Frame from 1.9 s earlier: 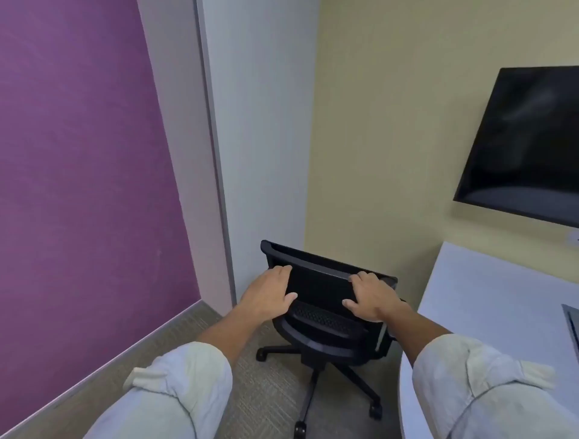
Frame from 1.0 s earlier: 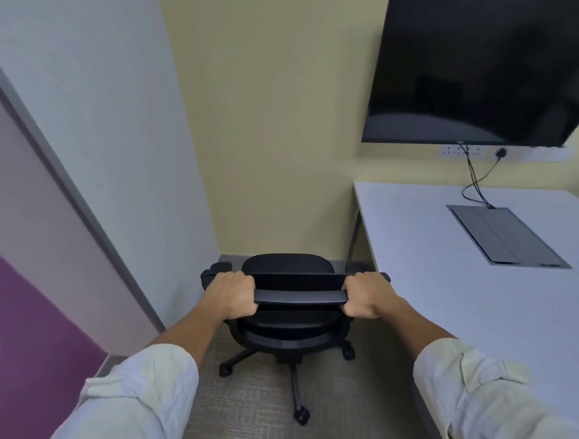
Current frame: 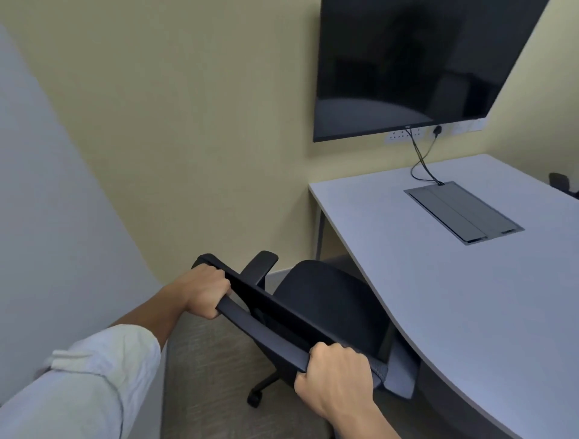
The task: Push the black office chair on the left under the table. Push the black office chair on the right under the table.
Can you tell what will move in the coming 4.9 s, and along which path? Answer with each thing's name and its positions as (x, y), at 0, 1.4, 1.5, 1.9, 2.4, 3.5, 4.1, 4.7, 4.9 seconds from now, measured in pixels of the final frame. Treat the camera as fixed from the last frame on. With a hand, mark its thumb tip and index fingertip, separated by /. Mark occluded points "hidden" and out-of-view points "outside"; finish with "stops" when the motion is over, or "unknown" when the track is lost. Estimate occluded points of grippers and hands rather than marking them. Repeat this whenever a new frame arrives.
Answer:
black office chair: (303, 330) (303, 208) (303, 207) (303, 200) (303, 201) hidden hidden hidden hidden
left hand: (211, 301)/(209, 298) (285, 185)/(284, 184) (288, 184)/(287, 183) (292, 179)/(292, 179) (296, 181)/(297, 178) outside outside outside outside
right hand: (304, 371)/(317, 371) (312, 222)/(315, 226) (313, 219)/(318, 224) (313, 213)/(315, 218) (314, 210)/(320, 216) outside unknown

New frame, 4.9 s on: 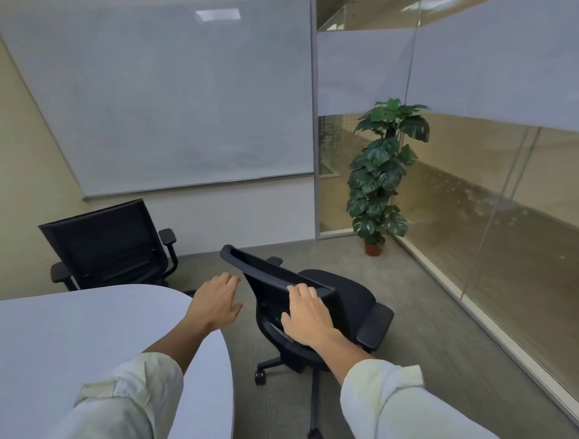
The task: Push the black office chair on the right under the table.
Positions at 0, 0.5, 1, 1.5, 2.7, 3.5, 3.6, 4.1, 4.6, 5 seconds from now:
black office chair: (303, 312) (313, 310) (321, 296) (342, 312) (398, 390) (396, 428) (393, 432) (386, 438) outside outside
left hand: (245, 303)/(238, 281) (240, 269)/(241, 265) (284, 268)/(273, 266) (343, 293)/(322, 296) (470, 406)/outside (475, 438)/outside outside outside outside outside
right hand: (286, 312)/(293, 286) (290, 293)/(299, 292) (331, 274)/(342, 271) (392, 285)/(399, 281) (461, 329)/(459, 319) (429, 343)/(422, 332) (425, 346)/(418, 336) (420, 363)/(413, 352) (382, 360)/(375, 358) (350, 365)/(346, 363)

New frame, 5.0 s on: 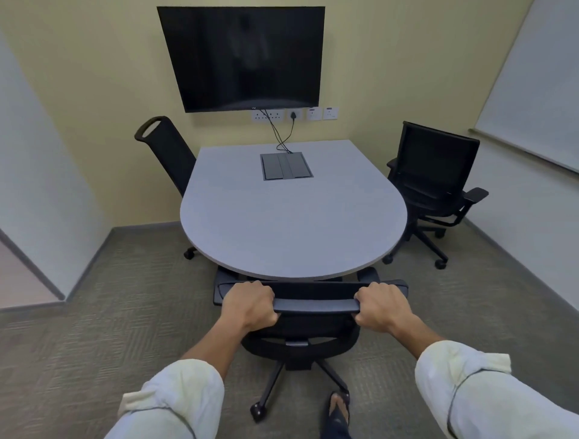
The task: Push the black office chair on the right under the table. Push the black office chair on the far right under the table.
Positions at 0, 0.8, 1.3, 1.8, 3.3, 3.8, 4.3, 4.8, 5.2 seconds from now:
black office chair: (303, 321) (314, 301) (329, 316) (334, 308) stops
black office chair: (432, 181) (432, 181) (432, 181) (432, 181) (432, 181) (432, 181) (432, 181) (435, 181) (448, 191)
left hand: (273, 312)/(262, 312) (301, 289)/(289, 292) (341, 290)/(312, 279) (436, 239)/(408, 222) (471, 133)/(455, 127) (460, 127)/(446, 123) (427, 134)/(426, 122) (432, 141)/(427, 137) (454, 155)/(447, 155)
right hand: (362, 314)/(363, 312) (378, 285)/(387, 284) (398, 287)/(394, 262) (529, 262)/(527, 234) (509, 148)/(517, 134) (487, 135)/(493, 125) (449, 143)/(452, 137) (463, 148)/(468, 149) (498, 157)/(507, 157)

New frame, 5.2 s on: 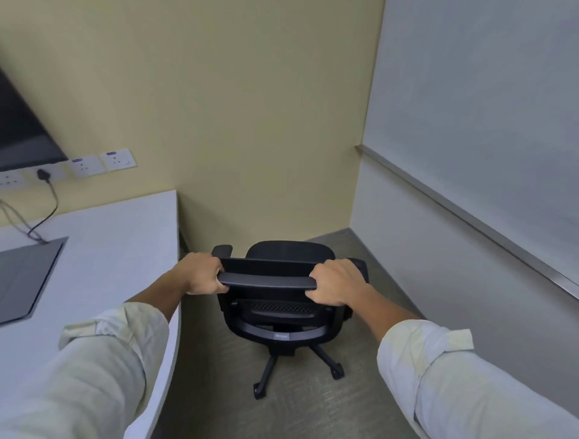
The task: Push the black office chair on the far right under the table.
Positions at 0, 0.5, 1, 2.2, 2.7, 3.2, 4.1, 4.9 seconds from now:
black office chair: (283, 300) (290, 296) (298, 281) (301, 280) (268, 270) (250, 256) (227, 250) (196, 244)
left hand: (225, 288)/(215, 285) (245, 288)/(234, 288) (286, 270)/(274, 275) (332, 259)/(321, 275) (290, 239)/(284, 252) (271, 219)/(267, 232) (245, 209)/(246, 216) (206, 194)/(206, 200)
right hand: (307, 290)/(324, 290) (331, 280)/(345, 278) (356, 248)/(365, 246) (358, 213)/(359, 209) (309, 198)/(311, 193) (280, 183)/(282, 179) (247, 179)/(247, 175) (203, 171)/(203, 172)

